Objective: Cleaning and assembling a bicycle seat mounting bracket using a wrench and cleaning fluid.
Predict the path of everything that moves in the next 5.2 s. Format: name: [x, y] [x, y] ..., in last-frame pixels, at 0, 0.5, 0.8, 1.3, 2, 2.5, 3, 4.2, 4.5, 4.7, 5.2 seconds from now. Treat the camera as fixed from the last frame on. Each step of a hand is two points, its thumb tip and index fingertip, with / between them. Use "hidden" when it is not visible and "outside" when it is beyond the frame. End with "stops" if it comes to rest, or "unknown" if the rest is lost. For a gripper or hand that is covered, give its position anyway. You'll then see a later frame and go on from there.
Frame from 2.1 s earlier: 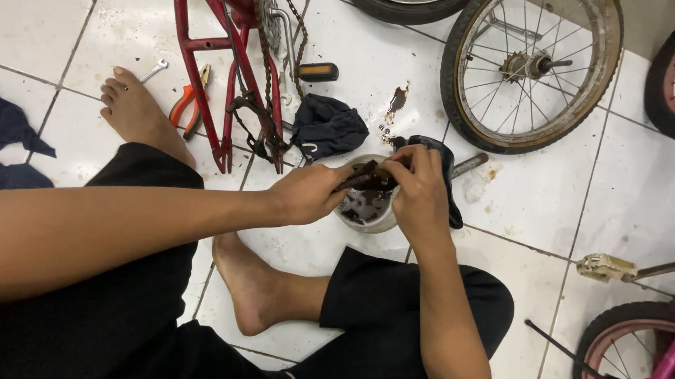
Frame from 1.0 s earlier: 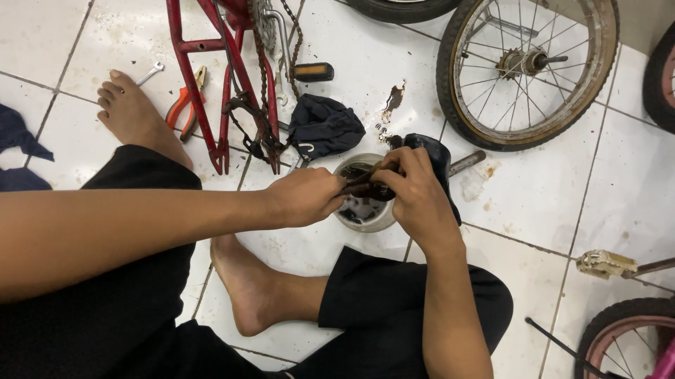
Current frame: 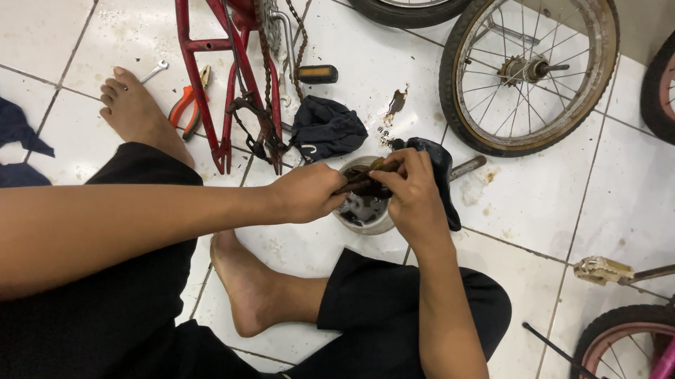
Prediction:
rusty metal kickstand with bracket plate: [348, 186] [348, 188] [347, 187] [346, 181] [338, 173] [340, 165] stops
small olive-brown scouring pad: [382, 167] [370, 170] [369, 168] [370, 163] [355, 168] [359, 163] [358, 163] [370, 161] [358, 163] [371, 152] [374, 153]
left hand: [342, 196]/[328, 203] [344, 197]/[331, 203] [345, 198]/[330, 203] [343, 191]/[327, 199] [341, 187]/[334, 194] [340, 174]/[339, 188] [336, 172]/[333, 185] [333, 170]/[332, 181] [331, 172]/[331, 182] [332, 174]/[334, 183] [344, 170]/[354, 165]
right hand: [397, 175]/[372, 179] [380, 173]/[361, 182] [381, 172]/[361, 181] [377, 172]/[357, 167] [355, 180]/[358, 169] [367, 171]/[364, 159] [364, 171]/[362, 157] [370, 169]/[372, 157] [352, 171]/[353, 155] [372, 164]/[376, 146] [373, 161]/[378, 146]

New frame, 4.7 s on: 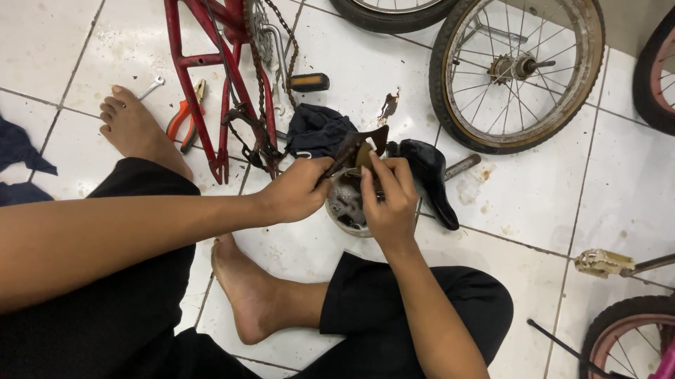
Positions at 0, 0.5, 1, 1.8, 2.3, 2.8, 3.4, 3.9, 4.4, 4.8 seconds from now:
small olive-brown scouring pad: [365, 157] [368, 158] [369, 150] [347, 175] [343, 169] [353, 163] [382, 148] [375, 150] stops
left hand: [328, 179]/[330, 188] [338, 176]/[349, 170] [324, 187]/[354, 161] [327, 186]/[356, 157] [324, 180]/[348, 153] [325, 181]/[349, 156] [332, 187]/[359, 166] [329, 182]/[357, 165] [332, 184]/[363, 171] [327, 192]/[356, 174]
right hand: [366, 168]/[369, 151] [367, 166]/[371, 150] [373, 161]/[374, 144] [347, 182]/[345, 170] [345, 178]/[344, 164] [357, 173]/[357, 160] [384, 159]/[388, 145] [377, 163]/[383, 151] stops

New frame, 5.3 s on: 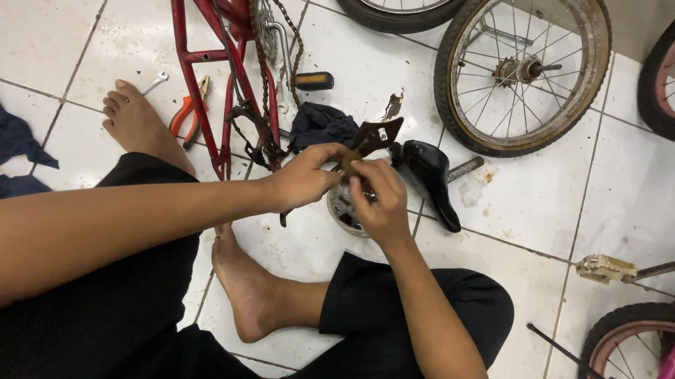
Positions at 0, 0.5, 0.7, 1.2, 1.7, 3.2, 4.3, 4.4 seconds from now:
small olive-brown scouring pad: [351, 163] [341, 169] [391, 152] [413, 147] [403, 148] [384, 161] [389, 151] [418, 146]
left hand: [334, 183]/[359, 166] [326, 171]/[345, 149] [325, 170]/[348, 151] [345, 154]/[357, 168] [345, 147]/[350, 160] [352, 151]/[347, 179] [347, 151]/[353, 170] [347, 150]/[351, 172]
right hand: [350, 175]/[350, 164] [344, 176]/[343, 167] [396, 155]/[397, 146] [421, 149]/[418, 144] [405, 155]/[412, 146] [385, 161]/[390, 156] [388, 158]/[395, 150] [415, 151]/[419, 145]

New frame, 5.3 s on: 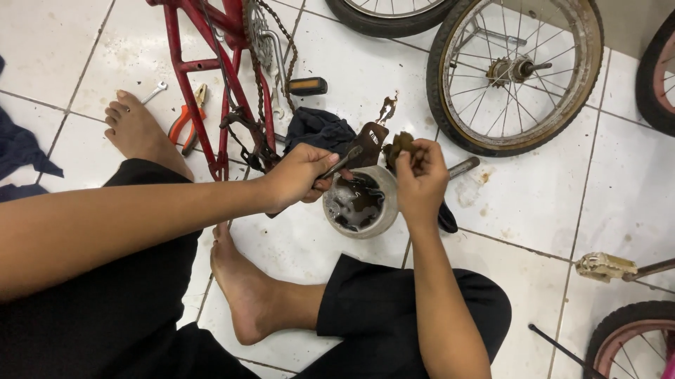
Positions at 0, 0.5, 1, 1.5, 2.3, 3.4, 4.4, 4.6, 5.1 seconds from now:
rusty metal kickstand with bracket plate: [337, 166] [341, 173] [341, 176] [338, 171] [337, 168] [333, 151] [327, 142] [335, 147] [332, 147]
small olive-brown scouring pad: [401, 148] [419, 144] [393, 147] [399, 147] [345, 166] [362, 165] [375, 168] [343, 171] [345, 183]
left hand: [336, 156]/[342, 180] [339, 163]/[336, 188] [341, 164]/[331, 190] [338, 158]/[343, 174] [339, 152]/[341, 159] [336, 146]/[329, 149] [344, 139]/[341, 129] [347, 146]/[341, 140] [345, 147]/[334, 144]
right hand: [407, 152]/[410, 145] [425, 147]/[424, 139] [402, 154]/[403, 144] [408, 150]/[405, 143] [346, 174]/[347, 161] [375, 167]/[365, 163] [376, 165]/[379, 150] [335, 185]/[343, 172] [342, 190]/[344, 186]

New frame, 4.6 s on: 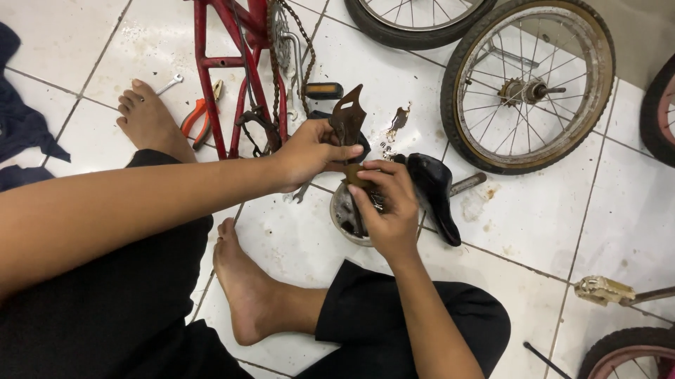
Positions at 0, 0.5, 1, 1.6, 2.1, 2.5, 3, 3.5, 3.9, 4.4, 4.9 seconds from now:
rusty metal kickstand with bracket plate: [348, 151] [345, 151] [336, 144] [331, 141] [334, 141] [339, 140] [326, 133] [332, 125] [331, 111] [332, 110] [335, 117]
small olive-brown scouring pad: [356, 175] [356, 186] [361, 189] [362, 193] [365, 199] [363, 197] [349, 176] [324, 204] [329, 197] [327, 195] [334, 198]
left hand: [360, 150]/[354, 144] [357, 151]/[346, 147] [345, 138]/[336, 136] [339, 135]/[328, 134] [341, 138]/[336, 127] [340, 133]/[334, 104] [331, 107]/[335, 114] [332, 97]/[341, 105] [334, 80]/[343, 87] [336, 79]/[343, 82] [344, 92]/[348, 93]
right hand: [348, 187]/[357, 176] [353, 193]/[355, 190] [355, 198]/[358, 193] [352, 194]/[353, 188] [353, 207]/[354, 201] [348, 196]/[353, 188] [347, 186]/[353, 171] [324, 213]/[323, 202] [328, 205]/[322, 196] [331, 202]/[320, 195] [341, 203]/[328, 196]

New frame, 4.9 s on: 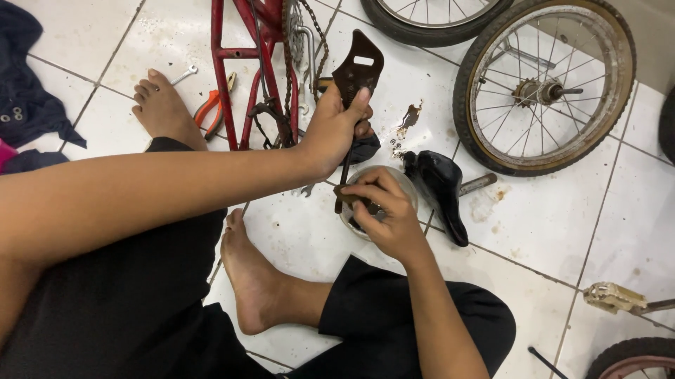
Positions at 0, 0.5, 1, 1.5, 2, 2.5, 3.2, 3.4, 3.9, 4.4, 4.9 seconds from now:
rusty metal kickstand with bracket plate: [351, 114] [354, 117] [343, 108] [336, 91] [338, 103] [354, 125] [356, 136] [351, 136] [352, 156] [357, 172] [355, 178]
small olive-brown scouring pad: [348, 195] [358, 176] [347, 182] [327, 194] [326, 200] [354, 188] [350, 183] [338, 197] [407, 160] [410, 160] [402, 168]
left hand: [362, 90]/[365, 91] [360, 90]/[366, 98] [350, 68]/[342, 93] [334, 53]/[338, 76] [345, 70]/[345, 84] [361, 99]/[365, 104] [365, 110]/[371, 117] [360, 113]/[368, 121] [373, 140]/[379, 145] [376, 176]/[387, 167] [374, 183]/[386, 156]
right hand: [355, 200]/[341, 193] [362, 186]/[357, 171] [350, 189]/[354, 174] [337, 201]/[329, 184] [337, 207]/[323, 193] [360, 189]/[357, 170] [355, 192]/[357, 177] [348, 190]/[352, 178] [414, 162]/[424, 155] [415, 160]/[416, 151] [407, 169]/[405, 159]

